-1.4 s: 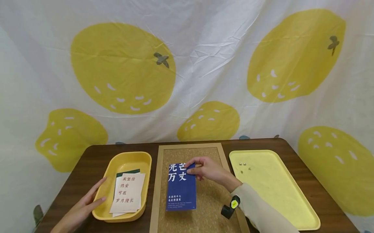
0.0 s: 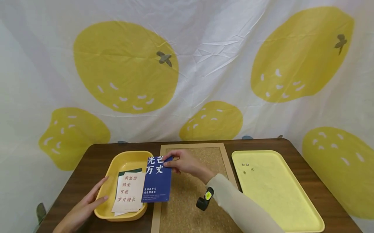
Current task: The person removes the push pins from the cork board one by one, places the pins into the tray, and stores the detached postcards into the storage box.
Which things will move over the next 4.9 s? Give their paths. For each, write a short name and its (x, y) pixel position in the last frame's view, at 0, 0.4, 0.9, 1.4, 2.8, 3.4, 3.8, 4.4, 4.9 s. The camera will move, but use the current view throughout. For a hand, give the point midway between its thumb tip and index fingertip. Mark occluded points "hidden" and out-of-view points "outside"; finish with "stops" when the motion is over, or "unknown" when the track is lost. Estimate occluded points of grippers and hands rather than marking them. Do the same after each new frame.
blue postcard with white characters: (157, 179) (152, 177) (144, 177) (139, 181) (134, 188) stops
right hand: (167, 160) (163, 159) (156, 159) (150, 163) (144, 171) (144, 166) (144, 166) (145, 164) (147, 163)

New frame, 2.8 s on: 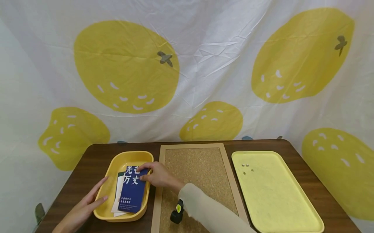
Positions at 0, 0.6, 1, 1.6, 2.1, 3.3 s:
right hand: (144, 172) (143, 167) (144, 166) (145, 165) (147, 164) (169, 157)

